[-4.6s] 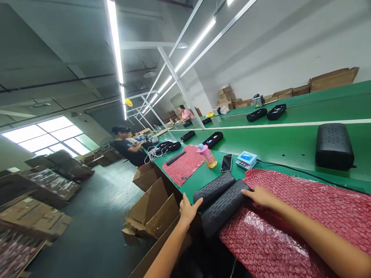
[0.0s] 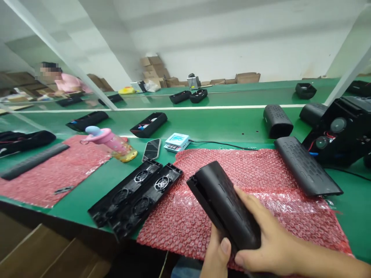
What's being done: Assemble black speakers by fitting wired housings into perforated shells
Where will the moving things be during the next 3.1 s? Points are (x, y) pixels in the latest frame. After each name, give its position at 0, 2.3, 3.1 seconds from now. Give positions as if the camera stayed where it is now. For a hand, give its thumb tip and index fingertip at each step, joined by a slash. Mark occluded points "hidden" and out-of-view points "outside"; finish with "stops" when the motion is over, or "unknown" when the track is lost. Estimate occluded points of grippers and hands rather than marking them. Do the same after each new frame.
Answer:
black perforated shell half: (227, 207) (269, 165) (268, 167)
black shell half: (212, 208) (269, 176) hidden
right hand: (240, 259)/(236, 187) (267, 175)/(280, 152) (153, 202)/(155, 209)

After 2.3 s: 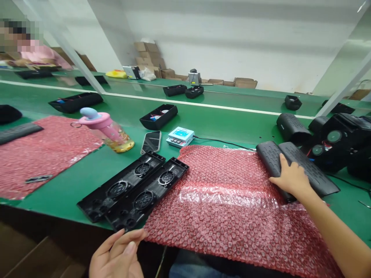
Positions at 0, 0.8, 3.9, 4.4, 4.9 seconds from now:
black shell half with round grilles: (123, 185) (133, 184) hidden (217, 219) (251, 204)
black shell half with round grilles: (150, 195) (158, 194) (239, 199) (237, 208) (274, 193)
right hand: (271, 175)/(284, 155) (160, 195)/(160, 203) (239, 181)/(226, 186) (237, 233)/(229, 186) (261, 211)/(242, 166)

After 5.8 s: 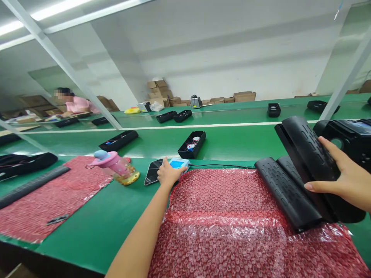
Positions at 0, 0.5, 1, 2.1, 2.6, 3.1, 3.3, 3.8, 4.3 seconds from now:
black shell half with round grilles: (301, 168) (305, 189) (297, 178) stops
black shell half with round grilles: (319, 164) (318, 177) (291, 166) stops
black wired speaker housing: (192, 144) (192, 144) (192, 144) (229, 216) (221, 244) (225, 241) stops
left hand: (187, 166)/(164, 158) (190, 162)/(174, 153) (217, 169)/(210, 153) (210, 242)/(199, 208) outside/(215, 251) outside/(214, 258) outside/(213, 257) outside/(213, 256) outside/(211, 261)
right hand: (304, 177)/(320, 139) (310, 184)/(315, 156) (290, 185)/(290, 161) unknown

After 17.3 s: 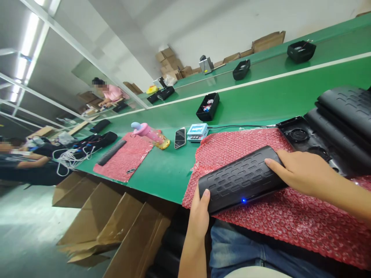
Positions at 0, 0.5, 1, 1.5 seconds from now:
right hand: (268, 159)/(278, 163) (270, 163)/(279, 167) (268, 162)/(282, 171) (269, 168)/(281, 173)

